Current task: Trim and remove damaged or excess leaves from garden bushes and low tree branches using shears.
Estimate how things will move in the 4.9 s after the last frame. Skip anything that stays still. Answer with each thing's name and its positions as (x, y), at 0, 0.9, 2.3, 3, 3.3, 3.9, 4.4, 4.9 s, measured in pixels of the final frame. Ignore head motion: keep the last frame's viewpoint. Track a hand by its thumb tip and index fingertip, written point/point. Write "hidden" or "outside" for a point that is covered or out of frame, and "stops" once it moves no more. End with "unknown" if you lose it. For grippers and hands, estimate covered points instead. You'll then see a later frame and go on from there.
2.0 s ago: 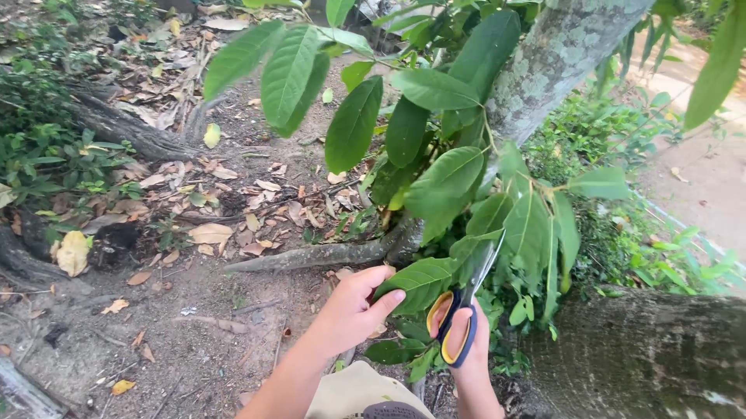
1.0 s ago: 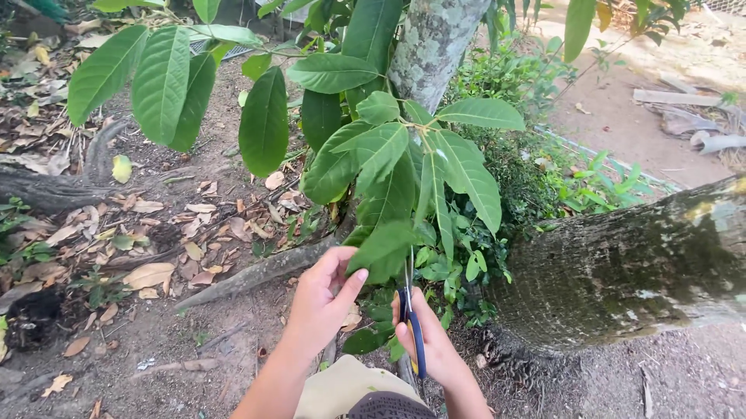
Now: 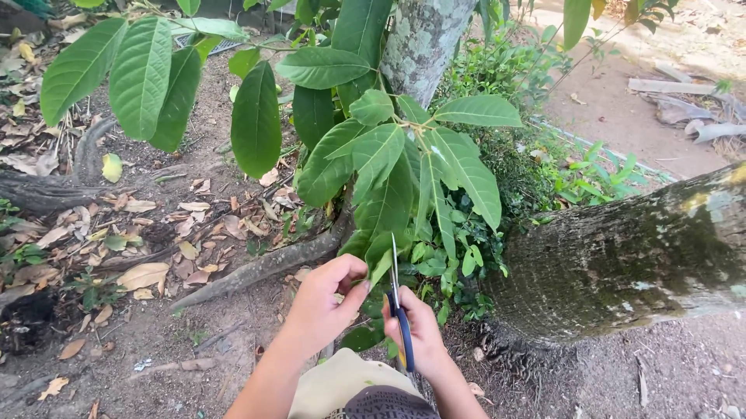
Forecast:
navy and yellow scissors: (396, 303) (405, 298) (384, 325) (406, 331) (422, 333) (436, 325) (405, 323) (403, 320)
short green leaf: (381, 268) (383, 242) (374, 282) (389, 288) hidden hidden hidden hidden
long notched green leaf: (386, 207) (386, 207) (386, 207) (381, 221) (389, 229) (379, 229) (389, 233) (393, 226)
left hand: (368, 288)/(364, 280) (359, 270)/(362, 261) (346, 289)/(351, 279) (367, 262)/(358, 223) (377, 267)/(379, 249) (364, 266)/(369, 255) (373, 271)/(378, 262) (371, 264)/(374, 256)
right hand: (388, 326)/(382, 313) (386, 312)/(398, 313) (362, 344)/(366, 314) (387, 341)/(401, 332) (406, 336)/(421, 315) (409, 337)/(421, 310) (384, 349)/(394, 313) (385, 339)/(389, 316)

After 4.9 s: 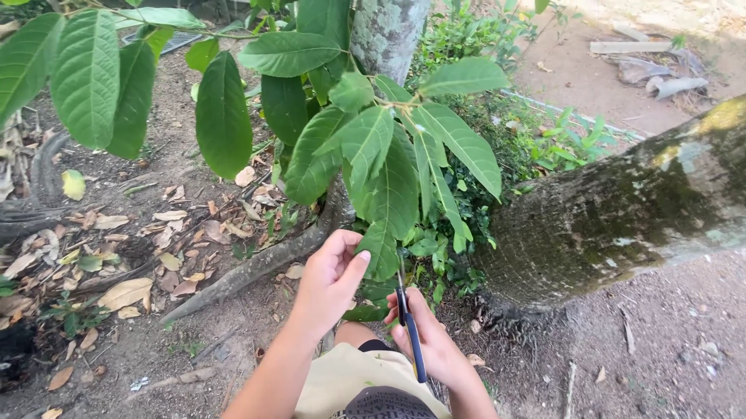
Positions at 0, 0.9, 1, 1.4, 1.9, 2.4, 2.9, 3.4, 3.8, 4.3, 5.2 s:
navy and yellow scissors: (404, 305) (387, 270) (385, 268) (387, 277) (406, 274) (406, 283) (406, 290) (405, 297) (404, 306) (396, 304) (401, 269)
long notched green leaf: (389, 212) (363, 227) (359, 222) (364, 237) (380, 233) (383, 242) (386, 253) (376, 231) (390, 240) (384, 227) (378, 231)
left hand: (366, 253)/(368, 245) (352, 273)/(351, 269) (348, 269)/(349, 263) (347, 273)/(347, 269) (364, 275)/(360, 271) (367, 287)/(365, 284) (378, 293)/(373, 289) (363, 278)/(362, 273) (377, 283)/(372, 277) (371, 275)/(372, 269) (366, 274)/(365, 268)
right hand: (388, 327)/(389, 303) (380, 274)/(358, 256) (376, 273)/(359, 256) (386, 282)/(368, 267) (398, 271)/(389, 271) (392, 280)/(396, 287) (393, 283)/(402, 300) (396, 316)/(392, 307) (392, 321)/(390, 316) (385, 313)/(384, 307) (393, 278)/(395, 258)

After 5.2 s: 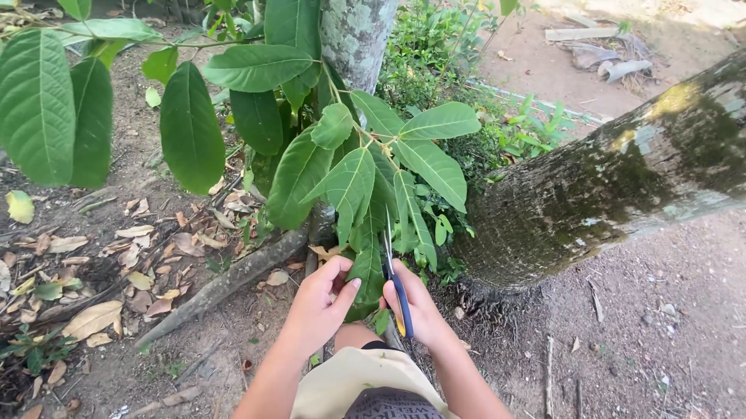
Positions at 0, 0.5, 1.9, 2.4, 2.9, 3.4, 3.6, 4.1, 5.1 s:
navy and yellow scissors: (393, 275) (391, 272) (386, 269) (394, 273) (401, 265) (390, 319) (391, 310) (397, 327) (411, 324)
right hand: (386, 285)/(385, 263) (385, 275)/(376, 254) (375, 270)/(369, 255) (388, 277)/(379, 271) (392, 269)/(388, 283) (389, 342)/(369, 310) (386, 337)/(384, 327) (396, 351)/(381, 324) (409, 347)/(402, 334)

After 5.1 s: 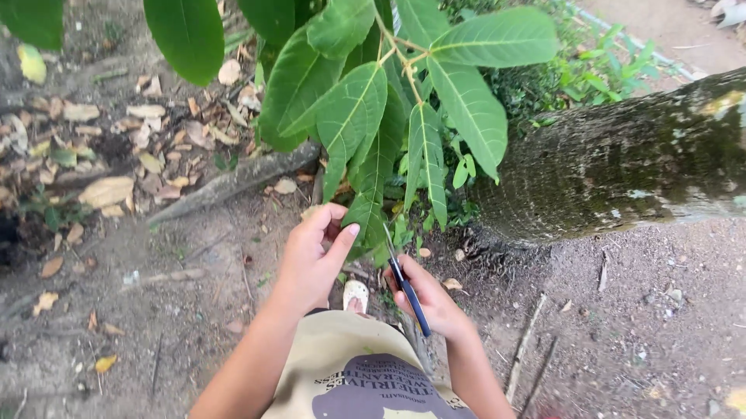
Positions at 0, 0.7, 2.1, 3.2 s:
navy and yellow scissors: (399, 274) (402, 295) (363, 283) (371, 292)
long notched green leaf: (373, 182) (372, 215) (342, 207) (358, 219)
left hand: (355, 232)/(349, 223) (359, 263)/(354, 259) (321, 246)/(320, 241) (341, 256)/(332, 253)
right hand: (391, 298)/(388, 280) (392, 317)/(404, 302) (351, 305)/(369, 294) (357, 315)/(364, 279)

